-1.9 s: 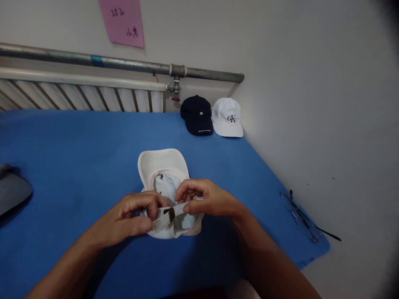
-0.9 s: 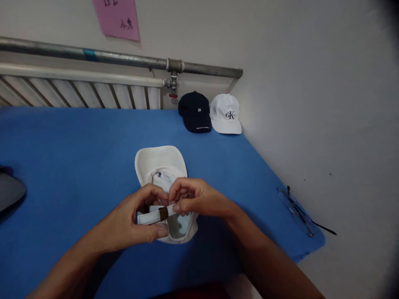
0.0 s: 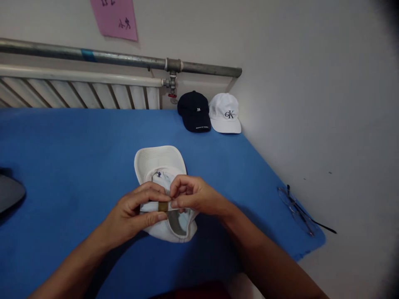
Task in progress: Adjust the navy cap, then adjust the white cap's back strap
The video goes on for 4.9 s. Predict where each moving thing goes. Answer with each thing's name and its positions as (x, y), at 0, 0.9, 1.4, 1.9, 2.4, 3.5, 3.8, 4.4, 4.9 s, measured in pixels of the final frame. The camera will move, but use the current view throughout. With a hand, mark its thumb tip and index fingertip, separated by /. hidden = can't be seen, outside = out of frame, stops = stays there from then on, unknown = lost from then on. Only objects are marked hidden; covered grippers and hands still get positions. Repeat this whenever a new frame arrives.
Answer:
left hand: (163, 215)/(172, 201) (159, 199)/(153, 210) (151, 185)/(155, 207) (164, 210)/(162, 217) (164, 209)/(161, 216) (164, 204)/(158, 211) (164, 205)/(158, 213) (162, 205)/(158, 205) (162, 209)/(161, 192)
right hand: (171, 206)/(173, 195) (170, 198)/(173, 194) (164, 208)/(171, 207) (164, 210)/(172, 208) (163, 210)/(168, 210) (160, 217)/(162, 206) (165, 212)/(161, 205) (169, 203)/(161, 198) (166, 199)/(168, 198)

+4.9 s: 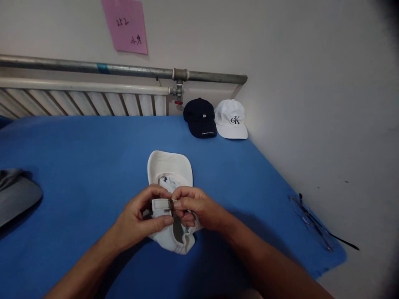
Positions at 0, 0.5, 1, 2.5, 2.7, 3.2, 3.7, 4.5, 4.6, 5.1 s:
white cap with brass strap buckle: (171, 201) (171, 201) (172, 203) (168, 204) (168, 205) (168, 206) (173, 204) (174, 213) stops
left hand: (170, 215)/(168, 198) (167, 208)/(171, 202) (167, 206)/(167, 203) (169, 214)/(166, 221) (168, 211)/(164, 220) (162, 203)/(165, 212) (155, 206)/(162, 195) (157, 206)/(157, 202) (164, 211)/(164, 204) (163, 214)/(158, 222)
right hand: (174, 205)/(175, 204) (172, 205)/(174, 205) (171, 207)/(177, 207) (168, 210)/(175, 214) (169, 210)/(166, 211) (171, 204)/(175, 213) (184, 193)/(188, 200) (177, 202)/(185, 207) (173, 208)/(182, 212) (191, 215)/(189, 202)

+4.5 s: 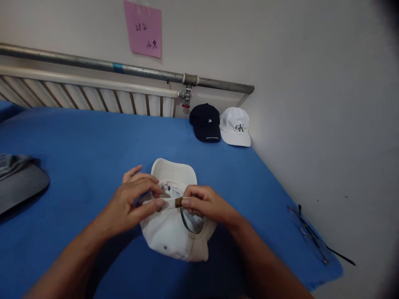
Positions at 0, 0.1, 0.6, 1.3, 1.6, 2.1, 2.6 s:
white cap with brass strap buckle: (177, 211) (176, 211) (176, 211) (175, 212) (176, 211) (173, 214) (174, 227)
left hand: (161, 202)/(162, 199) (168, 207)/(169, 201) (167, 211)/(161, 218) (170, 215)/(169, 222) (170, 211)/(169, 219) (159, 200)/(158, 205) (141, 216)/(146, 202)
right hand: (180, 200)/(187, 206) (177, 206)/(184, 211) (194, 213)/(192, 201) (192, 217)/(189, 207) (194, 213)/(192, 204) (234, 180)/(231, 175) (231, 206)/(230, 201)

